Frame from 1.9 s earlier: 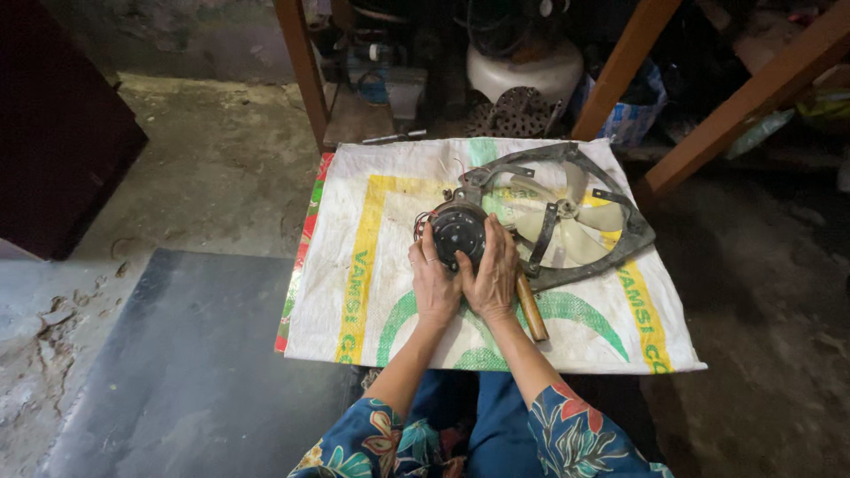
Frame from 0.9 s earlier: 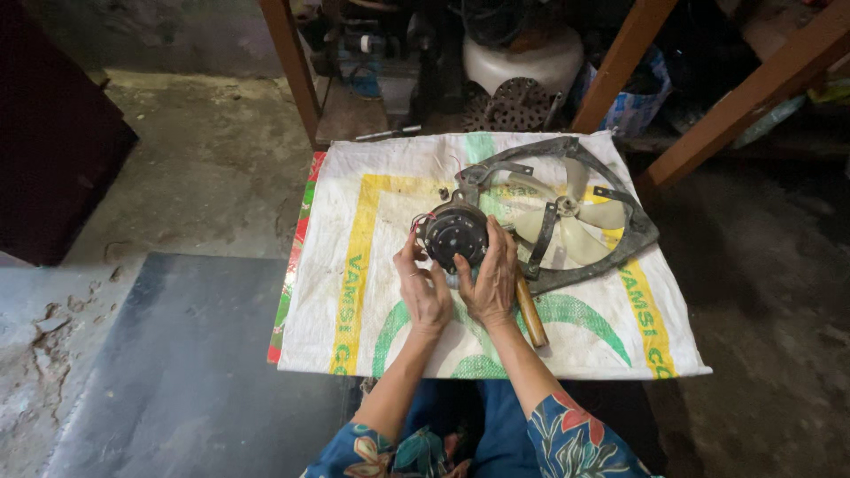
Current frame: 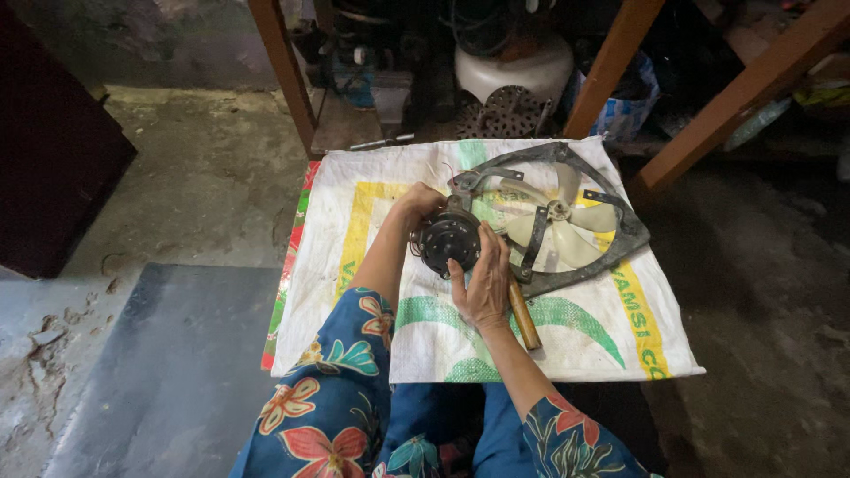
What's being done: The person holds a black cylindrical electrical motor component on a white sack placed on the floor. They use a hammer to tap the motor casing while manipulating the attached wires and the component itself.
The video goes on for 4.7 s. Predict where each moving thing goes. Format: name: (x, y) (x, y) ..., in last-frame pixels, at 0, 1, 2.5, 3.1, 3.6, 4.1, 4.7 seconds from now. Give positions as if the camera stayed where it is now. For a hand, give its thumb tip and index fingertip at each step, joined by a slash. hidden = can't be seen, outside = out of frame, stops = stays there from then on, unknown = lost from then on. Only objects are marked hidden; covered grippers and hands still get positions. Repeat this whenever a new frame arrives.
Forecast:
left hand: (447, 203)/(442, 208) (446, 203)/(440, 207) (445, 200)/(435, 203) (449, 198)/(444, 201) (452, 199)/(448, 201) (444, 198)/(442, 200) (417, 144)/(400, 124)

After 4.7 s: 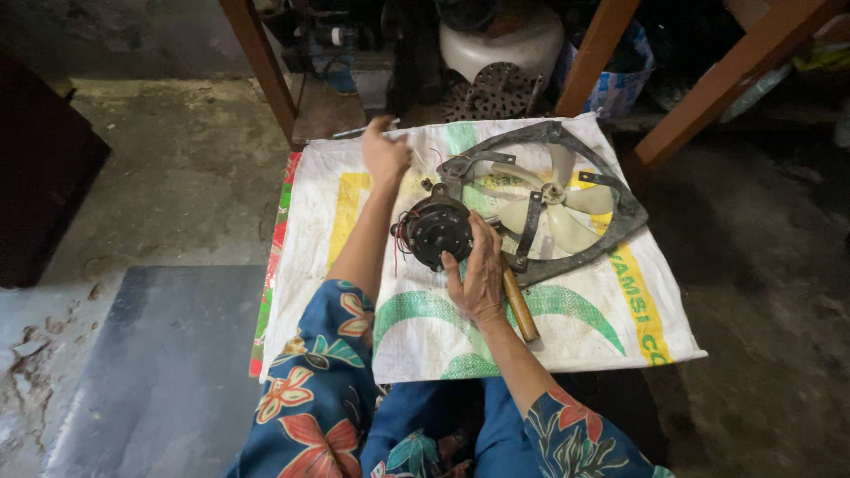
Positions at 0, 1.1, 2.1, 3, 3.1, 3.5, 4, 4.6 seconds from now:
wooden-handled hammer: (514, 292) (514, 292) (514, 292) (514, 292) (504, 282) (504, 281) (507, 279) (492, 268)
left hand: (403, 131)/(384, 110) (442, 246)/(410, 223) (446, 254)/(420, 226) (440, 254)/(417, 225) (441, 252)/(412, 223) (456, 231)/(417, 180) (441, 234)/(419, 209) (422, 250)/(401, 217)
right hand: (444, 252)/(474, 215) (448, 255)/(478, 216) outside/(357, 365) (516, 272)/(535, 244) (496, 283)/(516, 270) (497, 301)/(513, 276) (497, 299)/(515, 273) (478, 250)/(485, 234)

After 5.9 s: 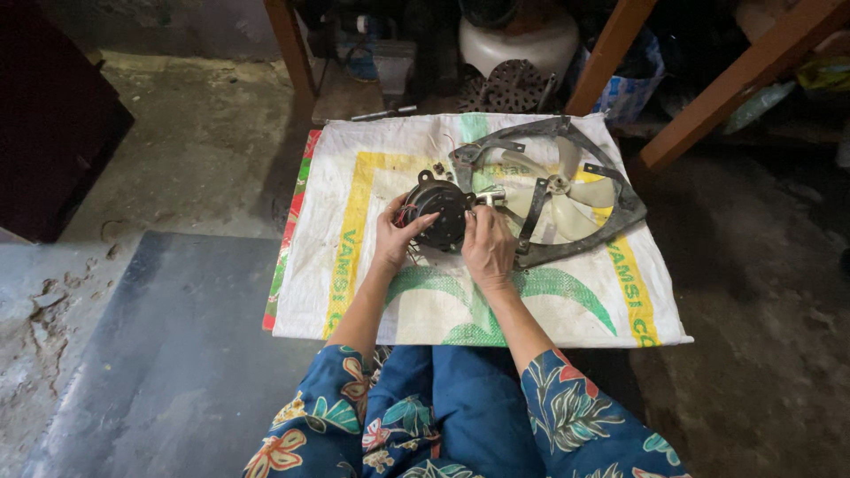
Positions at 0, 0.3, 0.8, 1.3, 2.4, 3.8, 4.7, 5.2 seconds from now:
left hand: (428, 219)/(417, 197) (430, 219)/(420, 207) (430, 218)/(418, 207) (430, 219)/(417, 208) (428, 220)/(405, 217) stops

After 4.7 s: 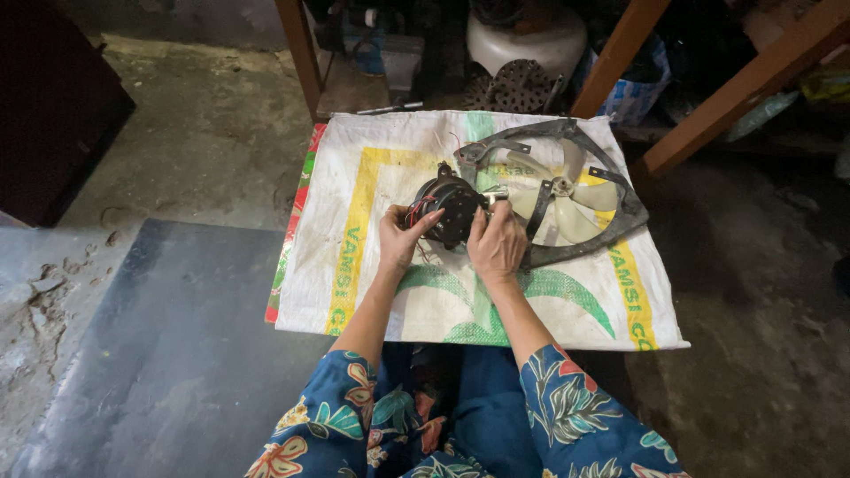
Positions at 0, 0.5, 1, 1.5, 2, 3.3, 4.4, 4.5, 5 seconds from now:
right hand: (480, 209)/(493, 213) (482, 209)/(491, 208) (482, 203)/(489, 212) (482, 204)/(491, 212) (482, 208)/(493, 209) (483, 205)/(491, 207) (484, 205)/(492, 209) (483, 203)/(493, 210) (447, 233)/(456, 217)

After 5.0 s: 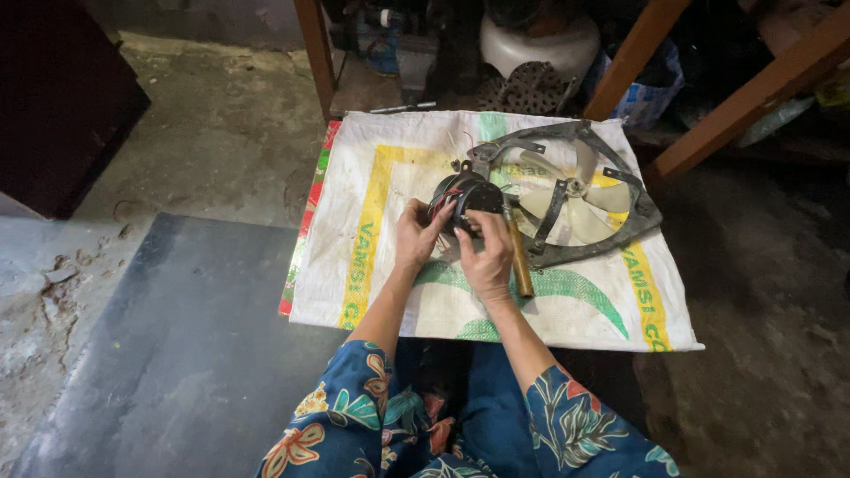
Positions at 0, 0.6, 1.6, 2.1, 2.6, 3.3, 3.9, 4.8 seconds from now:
left hand: (453, 208)/(434, 216) (465, 226)/(444, 200) stops
right hand: (459, 229)/(469, 213) (484, 217)/(487, 209) (457, 227)/(496, 216) (456, 226)/(488, 220) (457, 227)/(495, 210) (459, 225)/(496, 209) (458, 223)/(487, 209) (460, 222)/(487, 210)

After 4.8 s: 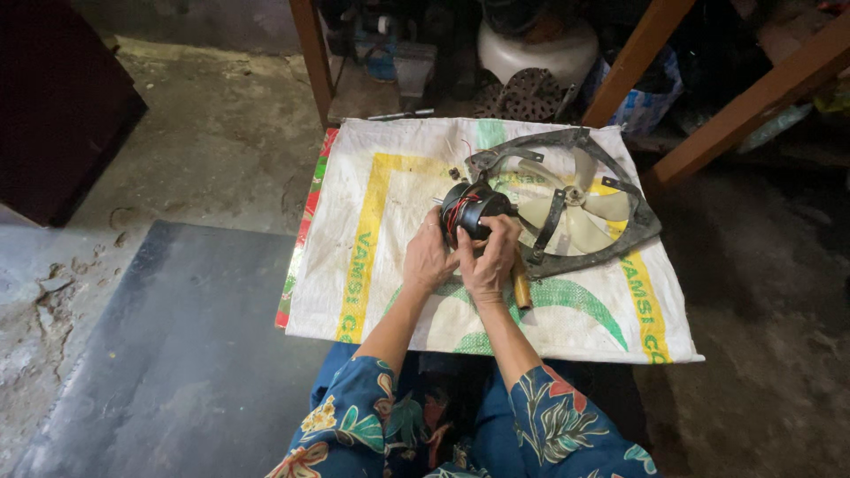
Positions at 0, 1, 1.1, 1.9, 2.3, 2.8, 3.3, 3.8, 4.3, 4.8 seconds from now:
right hand: (460, 231)/(487, 219) (483, 224)/(489, 216) (482, 224)/(489, 217) (474, 224)/(488, 225) (474, 216)/(482, 222) (473, 218)/(479, 222) (475, 212)/(482, 221) (476, 218)/(482, 225) (496, 250)/(501, 246) (491, 247)/(494, 241)

